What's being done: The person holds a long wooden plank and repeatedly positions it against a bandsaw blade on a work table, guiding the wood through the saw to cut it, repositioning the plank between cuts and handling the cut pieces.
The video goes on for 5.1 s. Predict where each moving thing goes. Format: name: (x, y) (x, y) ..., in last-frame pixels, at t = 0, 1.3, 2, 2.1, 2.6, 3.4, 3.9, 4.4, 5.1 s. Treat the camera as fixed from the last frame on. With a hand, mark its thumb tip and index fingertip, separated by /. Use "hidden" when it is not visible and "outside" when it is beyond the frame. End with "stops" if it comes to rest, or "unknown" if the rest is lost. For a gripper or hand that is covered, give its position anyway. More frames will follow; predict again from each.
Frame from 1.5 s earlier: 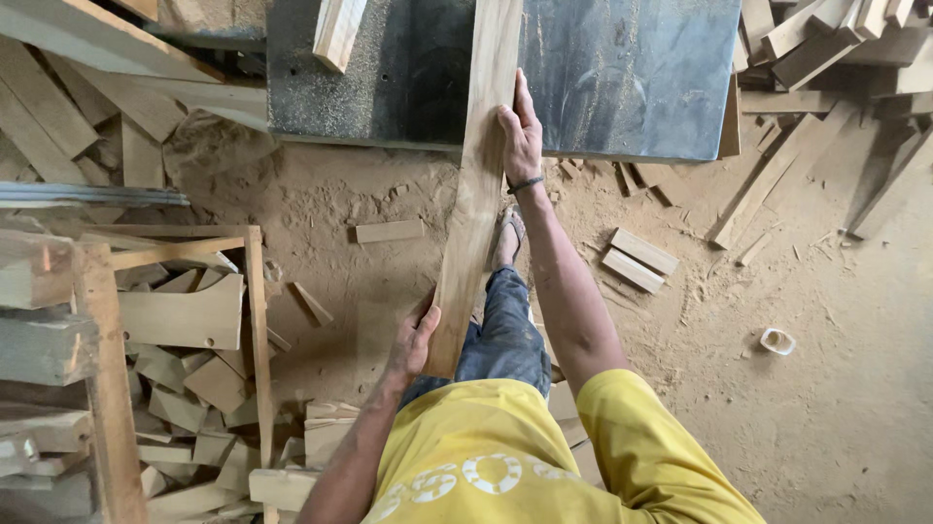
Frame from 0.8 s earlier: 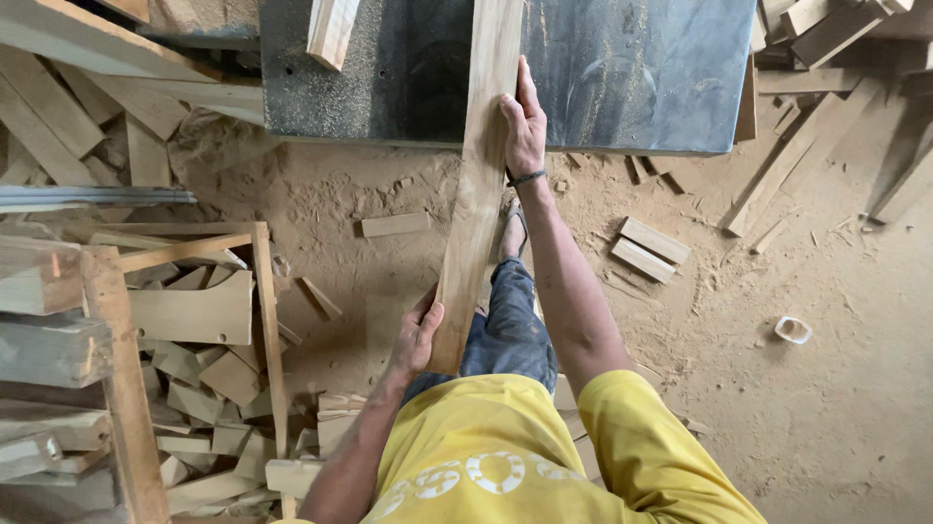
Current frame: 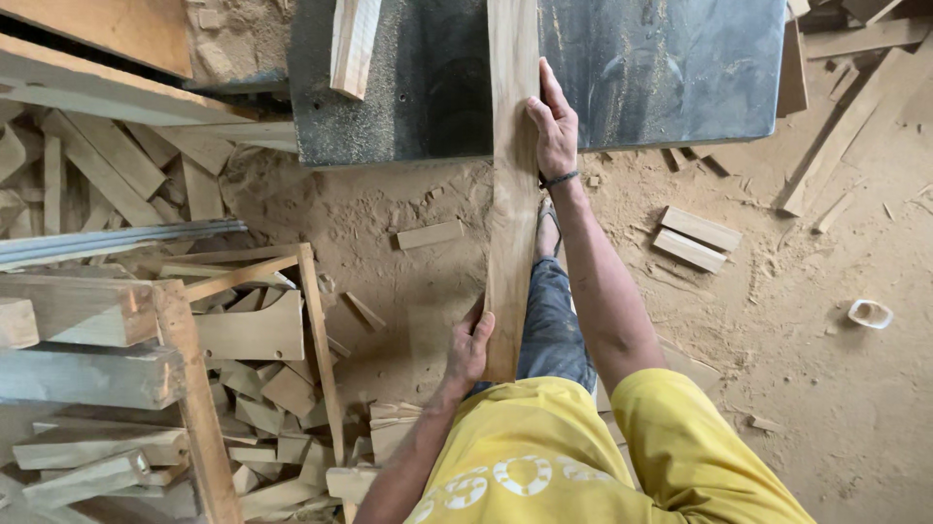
long curved wooden plank: (515, 167) (511, 173) (509, 160) (509, 159) (507, 154) (508, 151) (508, 141) (507, 134) (505, 126)
left hand: (489, 315)/(492, 292) (489, 316)/(489, 289) (486, 303)/(490, 280) (487, 302)/(489, 279) (484, 296)/(488, 275) (488, 285)/(493, 267) (487, 276)/(494, 266) (486, 266)/(491, 253) (484, 253)/(488, 250)
right hand: (528, 93)/(545, 52) (533, 137)/(542, 104) (532, 125)/(539, 95) (532, 122)/(539, 92) (531, 114)/(539, 85) (531, 100)/(540, 69) (530, 87)/(538, 55) (530, 71)/(538, 41) (531, 50)/(539, 18)

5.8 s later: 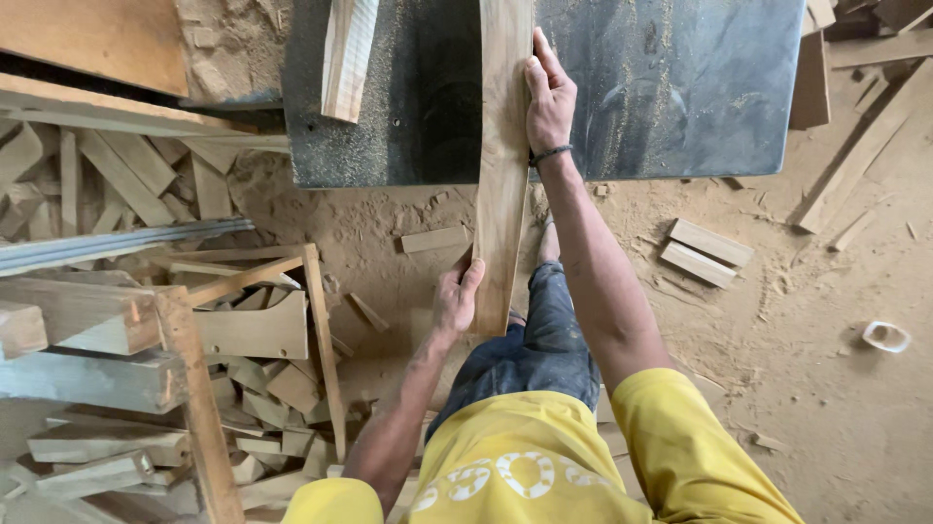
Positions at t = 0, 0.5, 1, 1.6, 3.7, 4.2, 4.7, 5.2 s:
long curved wooden plank: (504, 143) (503, 136) (500, 129) (501, 123) (498, 82) (496, 82) (494, 77) (493, 67)
left hand: (478, 263)/(484, 248) (477, 252)/(482, 236) (472, 242)/(477, 225) (473, 229)/(478, 217) (513, 241)/(458, 179) (510, 238)/(460, 174) (510, 224)/(461, 159) (511, 212)/(462, 147)
right hand: (531, 50)/(539, 16) (528, 33)/outside (527, 17)/outside outside unknown

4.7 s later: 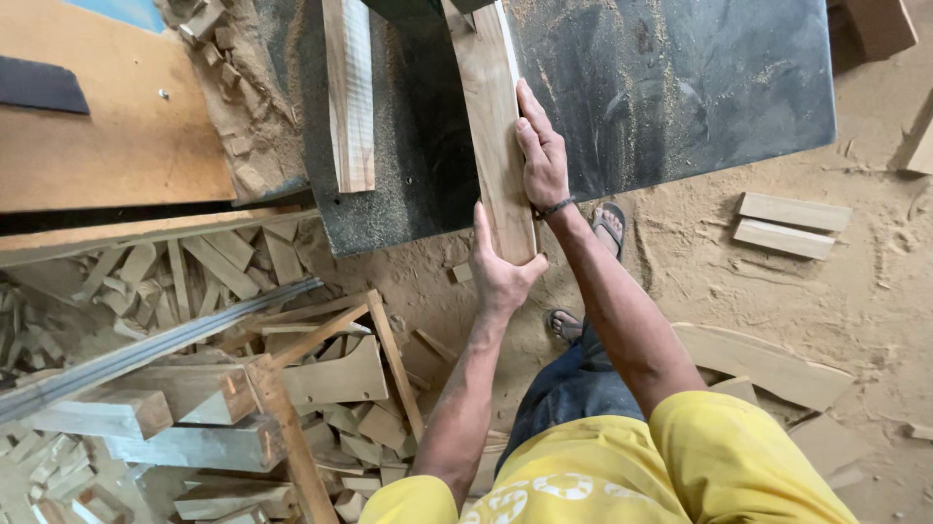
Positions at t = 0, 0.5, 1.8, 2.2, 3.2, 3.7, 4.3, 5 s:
long curved wooden plank: (493, 114) (490, 104) (486, 88) (485, 80) (482, 67) (481, 65) (480, 50) (480, 44)
left hand: (539, 253)/(477, 199) (537, 241)/(476, 187) (535, 218)/(468, 163) (531, 208)/(467, 152) (533, 186)/(467, 134) (533, 177)/(466, 126) (533, 165)/(466, 115) (530, 142)/(461, 95)
right hand: (521, 123)/(523, 86) (519, 107)/(519, 70) (512, 74)/(512, 36) (506, 60)/(506, 20) (511, 95)/(508, 56) (510, 82)/(505, 41) (507, 68)/(503, 28) (501, 37)/outside

